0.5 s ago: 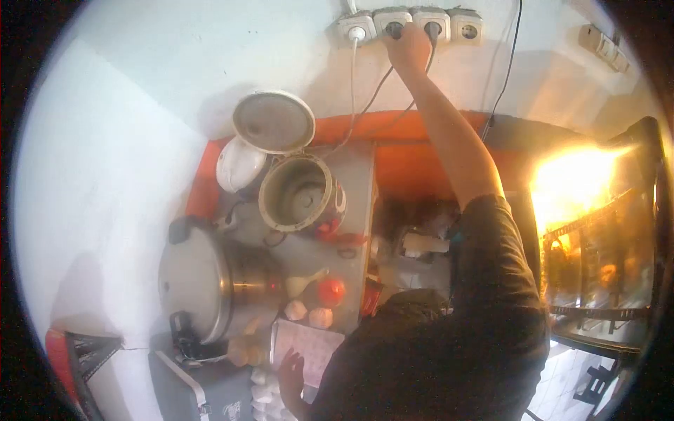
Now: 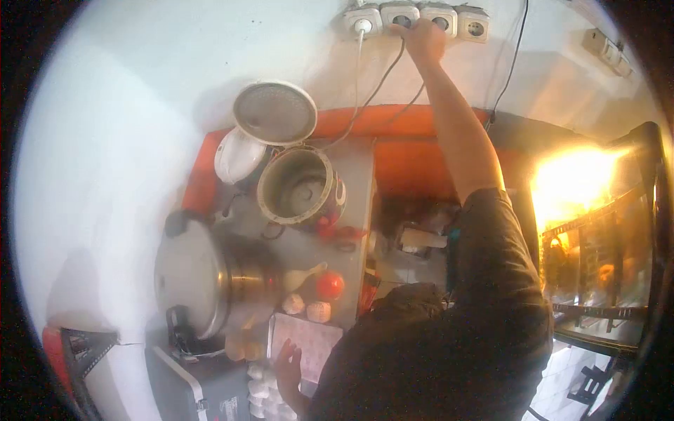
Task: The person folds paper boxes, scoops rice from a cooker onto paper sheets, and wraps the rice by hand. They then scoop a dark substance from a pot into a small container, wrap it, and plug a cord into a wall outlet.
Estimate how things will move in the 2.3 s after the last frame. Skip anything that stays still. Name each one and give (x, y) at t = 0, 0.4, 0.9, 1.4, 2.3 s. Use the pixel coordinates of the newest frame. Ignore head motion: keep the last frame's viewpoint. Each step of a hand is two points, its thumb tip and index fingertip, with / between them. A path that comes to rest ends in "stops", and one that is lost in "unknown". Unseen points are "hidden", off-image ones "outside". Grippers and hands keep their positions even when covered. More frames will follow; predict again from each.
black power plug with cord: (439, 24) (440, 26) (439, 26) (349, 127) (319, 127)
left hand: (299, 353)/(290, 343) (300, 356)/(294, 348) (301, 353)/(293, 343) (299, 365)/(288, 357) (308, 372)/(302, 365)
right hand: (394, 29)/(414, 34) (431, 26)/(445, 28) (426, 27)/(444, 32) (340, 125)/(346, 123) (317, 124)/(315, 117)

